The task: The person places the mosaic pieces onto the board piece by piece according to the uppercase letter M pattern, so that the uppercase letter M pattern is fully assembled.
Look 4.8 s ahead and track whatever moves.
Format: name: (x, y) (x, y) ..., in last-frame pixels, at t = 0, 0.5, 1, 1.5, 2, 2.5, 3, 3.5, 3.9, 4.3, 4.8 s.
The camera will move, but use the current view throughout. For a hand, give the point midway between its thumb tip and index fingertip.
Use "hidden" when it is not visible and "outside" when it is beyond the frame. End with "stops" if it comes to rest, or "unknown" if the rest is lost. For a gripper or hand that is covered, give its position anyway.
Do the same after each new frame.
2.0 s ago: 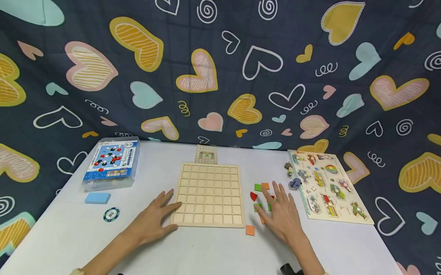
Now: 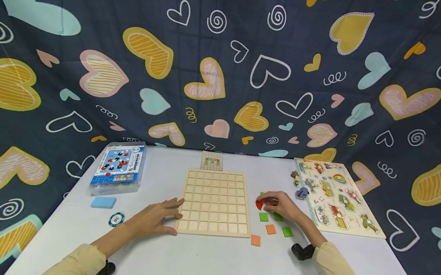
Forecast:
red quarter-circle tile: (259, 205) (259, 205) (257, 205) (255, 203) (255, 201) (245, 195) (223, 190) (206, 187) (200, 188) stops
right hand: (258, 204) (257, 204) (253, 205) (254, 202) (253, 200) (244, 194) (223, 189) (206, 186) (199, 187) stops

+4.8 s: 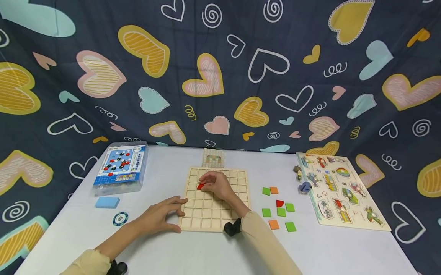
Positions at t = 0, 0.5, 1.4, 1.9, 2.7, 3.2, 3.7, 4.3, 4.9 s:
green square tile: (291, 226) (291, 226) (291, 226) (291, 226) (276, 204) (240, 190) (217, 186) (210, 187) (209, 187)
right hand: (198, 186) (198, 184) (285, 207) (291, 227) (277, 205) (240, 191) (217, 187) (210, 186) (216, 186)

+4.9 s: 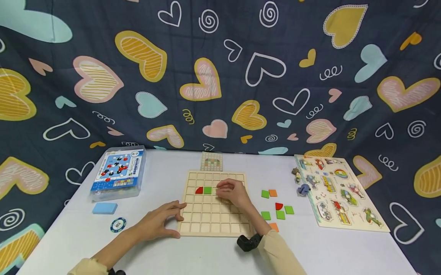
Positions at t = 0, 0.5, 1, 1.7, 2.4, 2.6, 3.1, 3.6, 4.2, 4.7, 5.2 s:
orange square tile: (259, 239) (259, 239) (259, 239) (259, 233) (226, 191) (222, 190) (218, 190) stops
right hand: (215, 189) (254, 200) (268, 230) (259, 232) (226, 192) (221, 190) (218, 190) (217, 189) (237, 193) (288, 208) (289, 212)

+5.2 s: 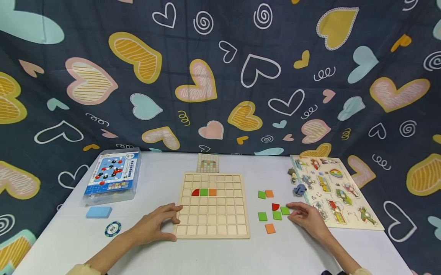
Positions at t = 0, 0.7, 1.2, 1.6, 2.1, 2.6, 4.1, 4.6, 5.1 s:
green square tile: (285, 211) (282, 210) (266, 202) (248, 197) (230, 193) (225, 192) (221, 193) stops
right hand: (285, 212) (283, 211) (266, 202) (249, 197) (231, 193) (225, 192) (226, 190) (258, 196) (279, 206)

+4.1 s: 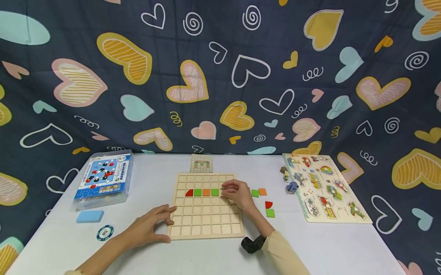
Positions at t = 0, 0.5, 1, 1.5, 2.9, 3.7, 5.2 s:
red quarter-circle tile: (269, 205) (269, 205) (269, 205) (262, 202) (249, 194) (225, 192) (223, 192)
right hand: (220, 190) (251, 195) (272, 204) (260, 200) (247, 195) (223, 192) (242, 193)

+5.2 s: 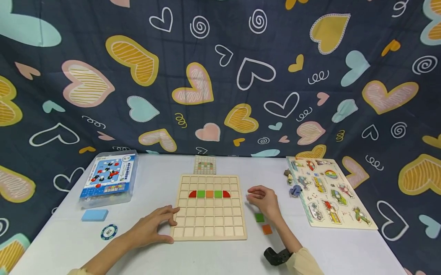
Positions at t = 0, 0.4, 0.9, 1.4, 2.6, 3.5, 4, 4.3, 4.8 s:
green square tile: (273, 216) (273, 216) (274, 216) (274, 213) (219, 208) (195, 202) stops
right hand: (245, 195) (267, 202) (273, 217) (275, 213) (219, 208) (194, 203) (191, 202) (201, 202) (246, 202)

